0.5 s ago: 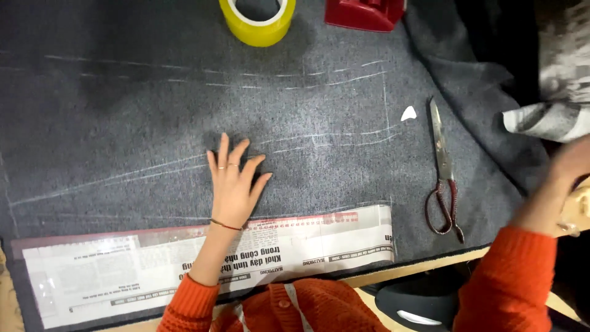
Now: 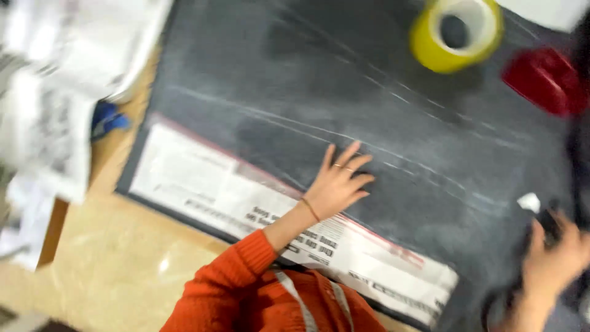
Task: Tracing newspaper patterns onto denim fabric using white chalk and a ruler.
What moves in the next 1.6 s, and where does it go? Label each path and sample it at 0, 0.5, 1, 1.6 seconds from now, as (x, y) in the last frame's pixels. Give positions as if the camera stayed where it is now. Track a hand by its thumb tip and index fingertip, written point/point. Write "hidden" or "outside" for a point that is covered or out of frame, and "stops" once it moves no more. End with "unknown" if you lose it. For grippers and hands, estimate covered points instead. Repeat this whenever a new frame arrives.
white tailor's chalk: (529, 202) (529, 202) (523, 199) (404, 288)
left hand: (365, 192)/(368, 179) (324, 165)/(325, 157) (310, 278)/(316, 272) (287, 298)/(272, 309)
right hand: (534, 218)/(556, 211) (533, 202)/(550, 199) (520, 200)/(537, 195) (405, 281)/(410, 268)

